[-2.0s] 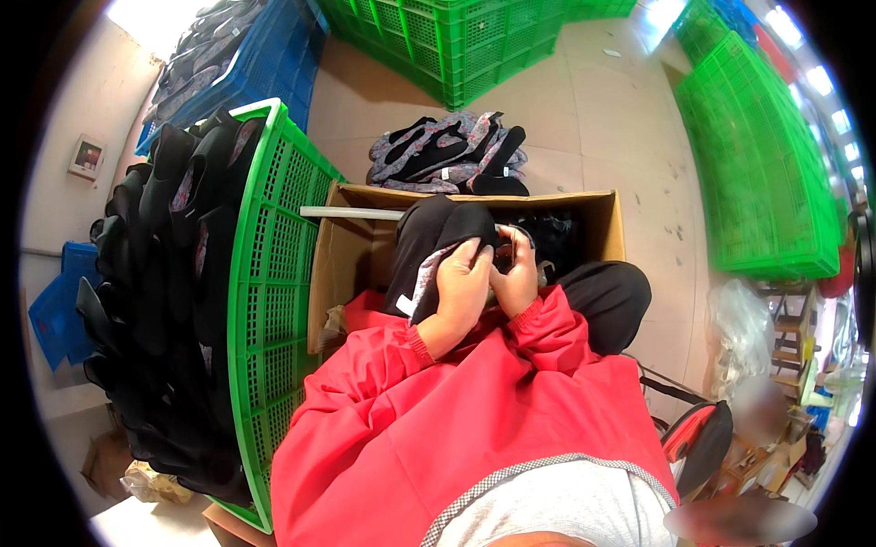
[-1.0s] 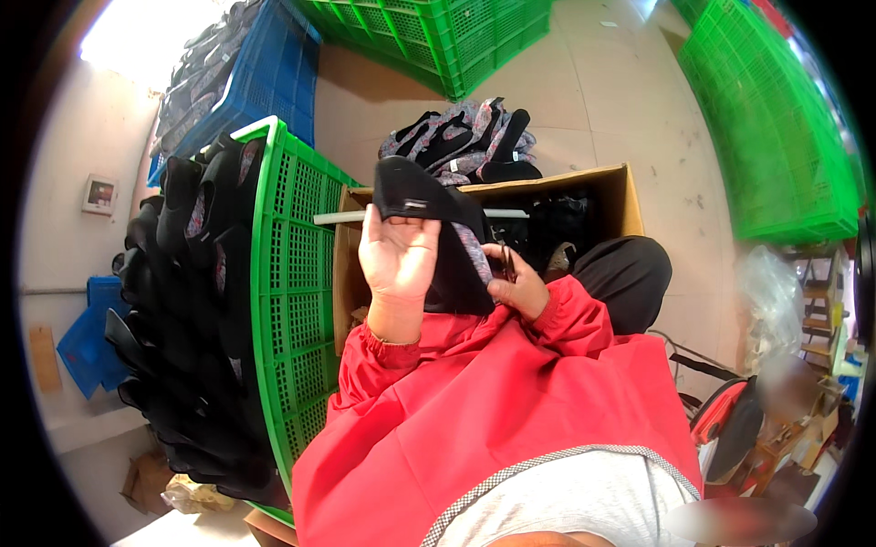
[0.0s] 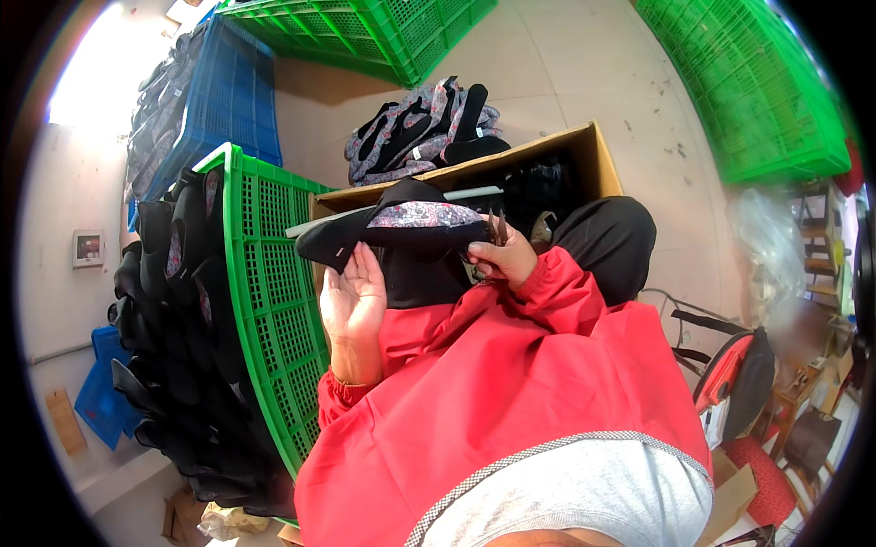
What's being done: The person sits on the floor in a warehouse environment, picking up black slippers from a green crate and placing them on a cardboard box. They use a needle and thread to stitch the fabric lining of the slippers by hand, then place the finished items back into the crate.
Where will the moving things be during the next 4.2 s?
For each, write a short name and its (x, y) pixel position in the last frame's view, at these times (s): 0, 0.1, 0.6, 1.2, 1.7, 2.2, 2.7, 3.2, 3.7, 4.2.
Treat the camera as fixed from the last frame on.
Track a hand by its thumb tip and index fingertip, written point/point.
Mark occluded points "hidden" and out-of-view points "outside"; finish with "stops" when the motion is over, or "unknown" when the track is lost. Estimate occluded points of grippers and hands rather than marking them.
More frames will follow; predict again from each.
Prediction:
black slipper with floral lining: (394, 230) (398, 234) (450, 278) (454, 315) (461, 312) stops
small scissors: (495, 232) (497, 234) (491, 259) (511, 274) (535, 234) (513, 273) (503, 276) (503, 274) (497, 276) (525, 259)
left hand: (330, 262)/(336, 240) (334, 269)/(345, 247) (451, 307)/(446, 266) (463, 310)/(473, 284) (479, 281)/(473, 277) (478, 259)/(472, 259) (483, 258)/(476, 257) (483, 256)/(477, 255) (483, 254)/(477, 252) (477, 242)/(476, 235)
right hand: (474, 241)/(465, 228) (469, 245)/(469, 237) (470, 257)/(471, 265) (495, 287)/(500, 305) (541, 231)/(519, 231) (520, 275)/(518, 269) (505, 286)/(513, 277) (504, 285)/(511, 278) (497, 285)/(506, 275) (523, 260)/(526, 260)

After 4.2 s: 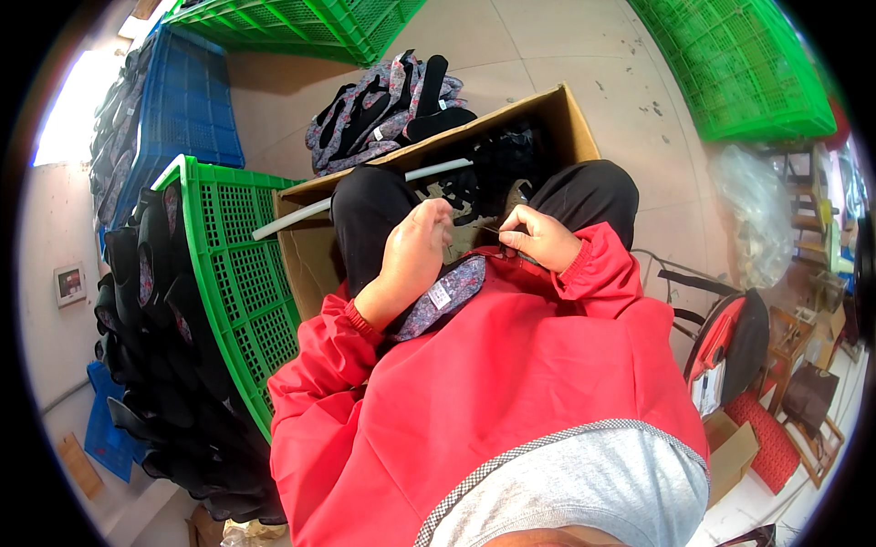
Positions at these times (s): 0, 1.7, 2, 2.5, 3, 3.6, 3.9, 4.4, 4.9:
black slipper with floral lining: (441, 298) (442, 295) (442, 295) (448, 297) (446, 296) (441, 295) (433, 288) (507, 183) (483, 220)
small scissors: (501, 235) (476, 251) (485, 249) (491, 249) (485, 254) (496, 223) hidden hidden hidden
left hand: (448, 223)/(446, 216) (467, 231)/(462, 232) (460, 222)/(457, 226) (469, 247)/(459, 247) (463, 236)/(457, 238) (456, 216)/(443, 225) (384, 188)/(377, 169) (461, 184)/(453, 174) (468, 195)/(464, 199)
right hand: (500, 237)/(502, 237) (478, 259)/(487, 249) (483, 249)/(491, 249) (493, 250)/(497, 251) (488, 262)/(495, 256) (482, 252)/(479, 223) (474, 269)/(473, 250) (550, 179)/(558, 172) (502, 230)/(521, 225)

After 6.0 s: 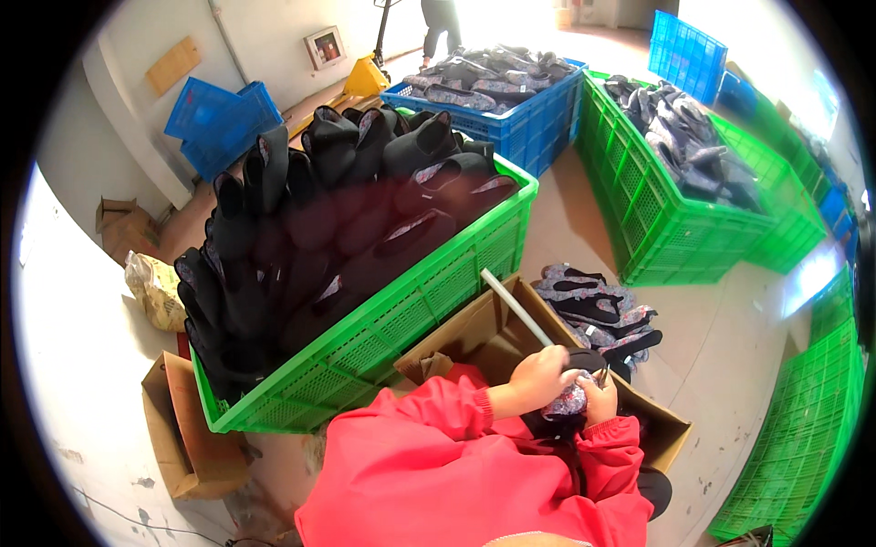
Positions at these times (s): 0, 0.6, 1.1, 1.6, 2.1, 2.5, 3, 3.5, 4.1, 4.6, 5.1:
black slipper with floral lining: (568, 397) (565, 397) (574, 386) (561, 406) (555, 392) (562, 383) (545, 394) (466, 362) (334, 284) (406, 283) (401, 261)
small scissors: (601, 379) (592, 378) (576, 386) (587, 399) (585, 383) (582, 379) (581, 400) (562, 407) (539, 383) (510, 375) (506, 362)
left hand: (577, 373)/(561, 366) (547, 421)/(538, 403) (552, 399)/(560, 393) (542, 392)/(560, 380) (551, 380)/(558, 366) (565, 349)/(560, 344) (530, 341)/(523, 319) (418, 321)/(395, 308) (341, 303)/(353, 272) (374, 336)/(390, 312) (369, 312)/(383, 296)
right hand: (581, 378)/(590, 380) (569, 379)/(578, 381) (571, 375)/(575, 389) (575, 395)/(585, 393) (565, 388)/(575, 385) (566, 382)/(579, 379) (564, 409)/(574, 402) (569, 400)/(575, 372) (528, 386)/(525, 380) (505, 378)/(502, 375) (496, 364)/(493, 359)

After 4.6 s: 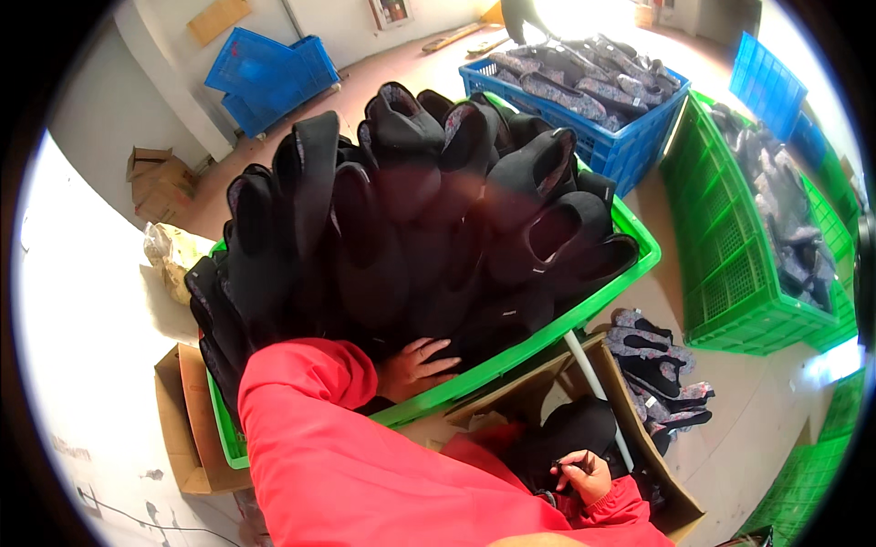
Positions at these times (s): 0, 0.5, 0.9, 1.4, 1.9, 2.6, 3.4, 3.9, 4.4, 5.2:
black slipper with floral lining: (479, 342) (482, 326) (386, 375) stops
small scissors: (572, 466) (573, 454) (578, 453) stops
black slipper: (256, 232) (256, 232) (256, 232) (256, 232) (256, 232) (242, 251) (273, 246) (269, 341) (274, 336) (274, 336)
black slipper: (313, 171) (313, 171) (308, 142) (349, 159) (314, 163) hidden hidden hidden hidden hidden
left hand: (431, 400)/(455, 377) (431, 380)/(452, 365) (358, 183)/(334, 139) (376, 189)/(366, 167) (345, 199)/(339, 160) (220, 287)/(213, 268) (275, 227)/(253, 224) (219, 353)/(224, 333) (251, 401)/(252, 387) (326, 413)/(328, 401)
right hand: (566, 468)/(564, 464) (562, 453)/(560, 448) (567, 454)/(566, 450) (577, 457)/(574, 453) (576, 451)/(573, 447) (563, 456)/(560, 452) (574, 455)/(572, 451) stops

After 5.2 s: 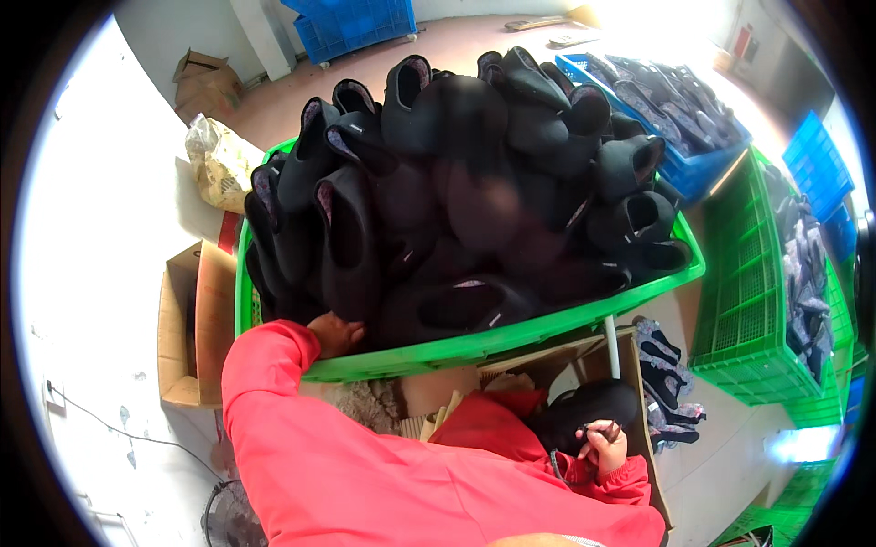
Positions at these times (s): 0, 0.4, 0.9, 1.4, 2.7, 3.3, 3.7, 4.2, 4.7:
small scissors: (602, 432) (602, 432) (603, 433) (602, 430) (605, 430) (604, 429) (606, 437) (599, 490) hidden
inside-out floral slipper: hidden hidden hidden hidden hidden hidden hidden (712, 473) (654, 448)
black slipper: (348, 243) (348, 243) (316, 231) hidden hidden hidden hidden hidden hidden
left hand: (355, 341)/(359, 329) (314, 317)/(322, 315) (296, 224)/(298, 215) (315, 304)/(335, 286) (334, 171)/(339, 151) (333, 192)/(330, 170) (349, 165)/(350, 139) (681, 393)/(701, 388) (643, 435)/(644, 427)
right hand: (593, 432)/(592, 428) (594, 433)/(592, 429) (594, 432)/(594, 427) (591, 431)/(591, 426) (595, 431)/(594, 427) (594, 430)/(593, 425) (594, 438)/(588, 436) (588, 489)/(591, 478) (593, 497)/(590, 489)

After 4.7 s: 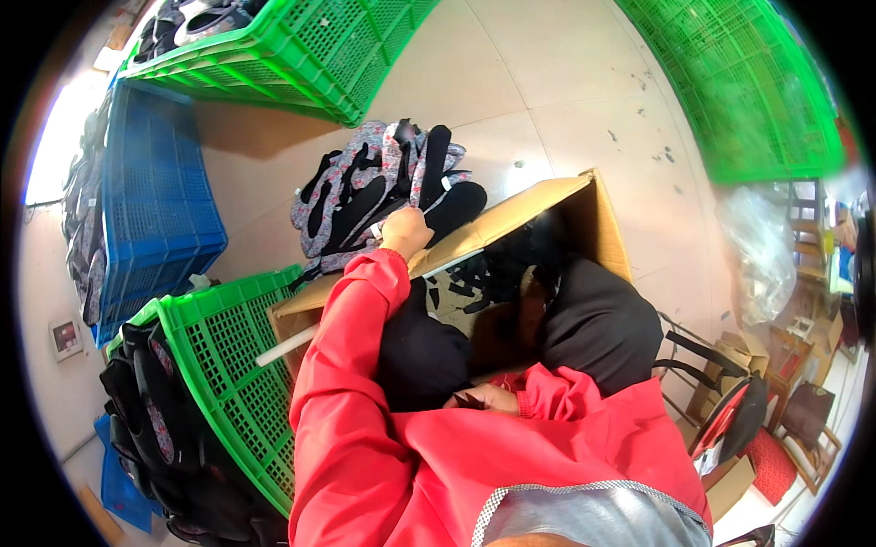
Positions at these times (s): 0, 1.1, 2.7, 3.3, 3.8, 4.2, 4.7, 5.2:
small scissors: hidden (507, 394) (476, 405) (490, 411) (468, 392) (466, 390) (465, 380) (483, 369)
inside-out floral slipper: (445, 213) (445, 460) (440, 462) (445, 465) (444, 461) (442, 456) stops
left hand: (426, 229)/(416, 223) (431, 494)/(420, 480) (443, 404)/(433, 404) (449, 378)/(449, 380) (455, 371)/(455, 373) (454, 366)/(453, 366) (455, 363)/(456, 364) (419, 355)/(432, 337)
right hand: (457, 419)/(446, 419) (481, 405)/(493, 388) (451, 424)/(466, 409) (501, 407)/(483, 397) (471, 392)/(472, 392) (467, 389)/(472, 391) (466, 378)/(472, 380) (485, 366)/(482, 368)

